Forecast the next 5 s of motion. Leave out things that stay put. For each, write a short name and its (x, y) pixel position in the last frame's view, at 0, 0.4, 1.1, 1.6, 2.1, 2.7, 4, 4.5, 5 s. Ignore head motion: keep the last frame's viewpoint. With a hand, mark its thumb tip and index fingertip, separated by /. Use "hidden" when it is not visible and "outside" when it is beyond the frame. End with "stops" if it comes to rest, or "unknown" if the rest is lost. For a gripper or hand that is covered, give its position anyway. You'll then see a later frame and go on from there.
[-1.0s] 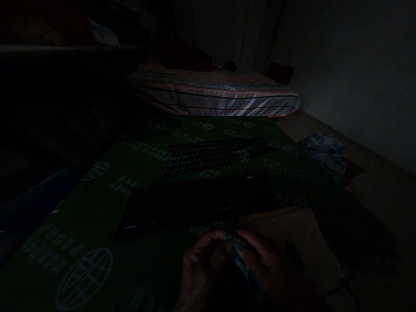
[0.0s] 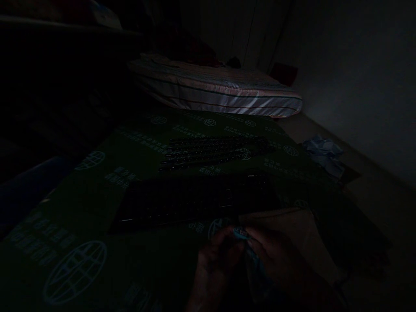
blue cleaning cloth: (250, 255) (248, 257) (278, 244) (277, 239) (279, 236) (278, 237) (275, 234) (270, 227) (270, 228)
left hand: (243, 243)/(240, 233) (239, 243)/(238, 241) (215, 243)/(219, 229) (199, 243)/(198, 222) (200, 245)/(199, 222) (199, 244)/(198, 222) (174, 226)/(169, 192) (174, 221)/(166, 192) (175, 221)/(167, 191)
right hand: (248, 243)/(238, 241) (248, 247)/(238, 249) (270, 217)/(267, 221) (261, 206)/(254, 203) (260, 203)/(255, 204) (260, 204)/(255, 206) (261, 206)/(255, 209) (253, 198)/(248, 201) (250, 198)/(248, 202)

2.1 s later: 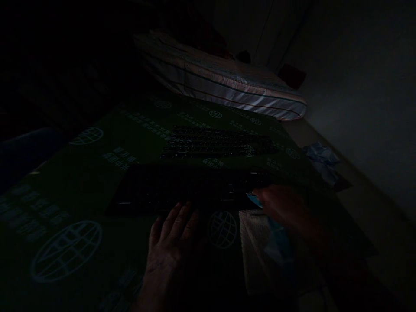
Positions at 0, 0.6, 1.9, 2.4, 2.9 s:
blue cleaning cloth: (276, 234) (276, 234) (272, 232) (268, 225) (268, 225)
left hand: (198, 235)/(198, 213) (196, 235)/(197, 213) (172, 214)/(169, 179) (172, 209)/(166, 179) (174, 210)/(167, 178)
right hand: (260, 200)/(254, 201) (261, 202)/(255, 203) (261, 204)/(254, 206) (255, 195)/(248, 197) (252, 194)/(248, 198)

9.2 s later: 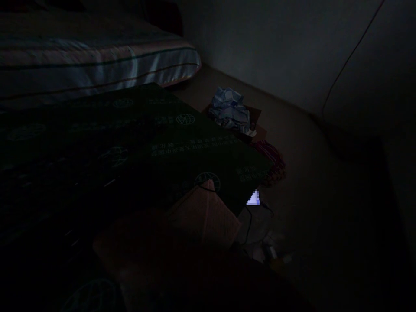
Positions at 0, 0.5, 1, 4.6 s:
blue cleaning cloth: hidden hidden (170, 270) (179, 258)
black keyboard base: hidden hidden (26, 296) outside

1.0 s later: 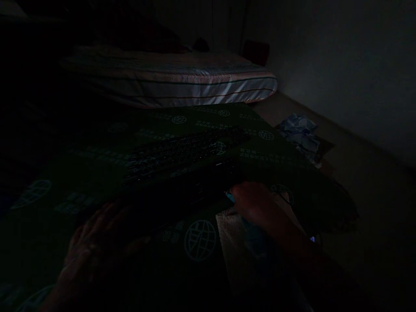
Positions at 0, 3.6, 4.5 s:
black keyboard base: (169, 201) (163, 210) hidden
left hand: (140, 234)/(129, 208) (118, 234)/(125, 213) unknown

